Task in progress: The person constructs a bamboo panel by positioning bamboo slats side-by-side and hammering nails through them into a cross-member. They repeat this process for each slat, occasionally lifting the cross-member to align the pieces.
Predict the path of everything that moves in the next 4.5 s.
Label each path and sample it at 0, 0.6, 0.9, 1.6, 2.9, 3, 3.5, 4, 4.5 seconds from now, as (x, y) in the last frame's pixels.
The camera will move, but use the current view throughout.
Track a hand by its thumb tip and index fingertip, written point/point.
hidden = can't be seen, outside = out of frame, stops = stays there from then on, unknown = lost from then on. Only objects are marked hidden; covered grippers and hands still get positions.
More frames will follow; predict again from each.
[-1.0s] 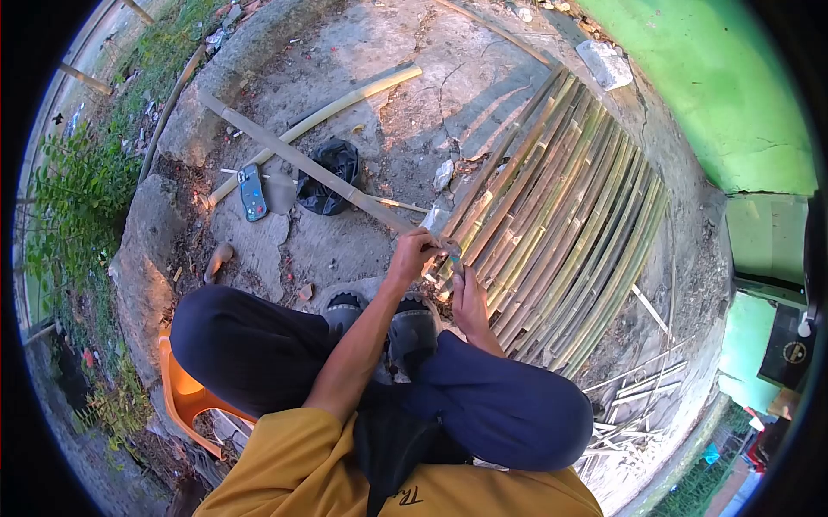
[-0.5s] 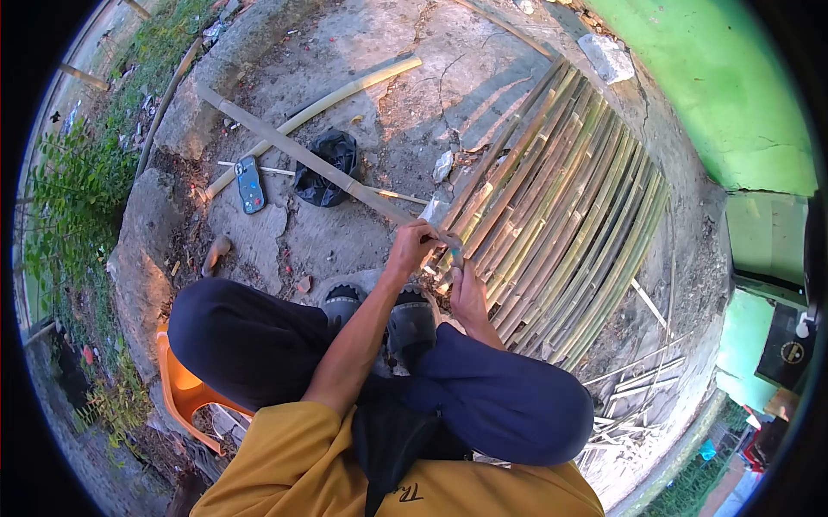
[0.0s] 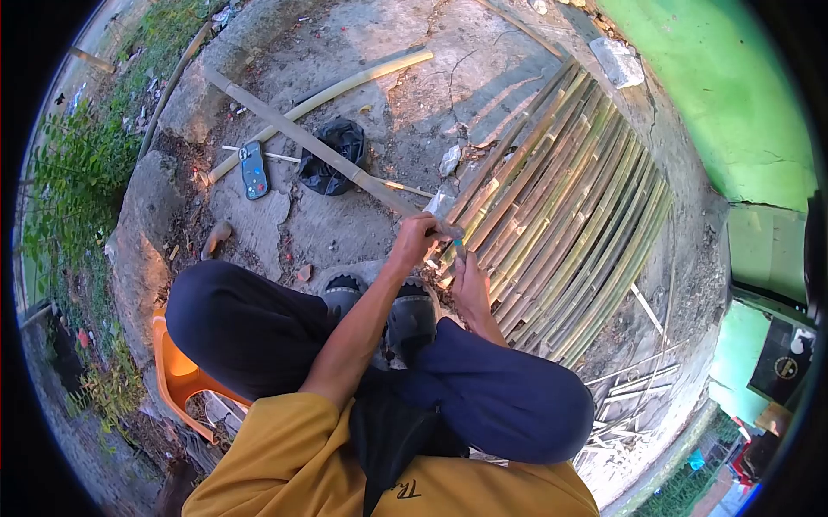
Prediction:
hammer with teal-banded handle: (459, 247) (456, 249) (476, 248) (457, 246) (470, 247) (470, 248) (459, 249) (478, 246) (467, 254)
left hand: (443, 233)/(438, 227) (443, 233)/(437, 227) (445, 236)/(437, 228) (446, 235)/(438, 228) (442, 234)/(429, 230) (432, 234)/(417, 234) (423, 242)/(422, 253) stops

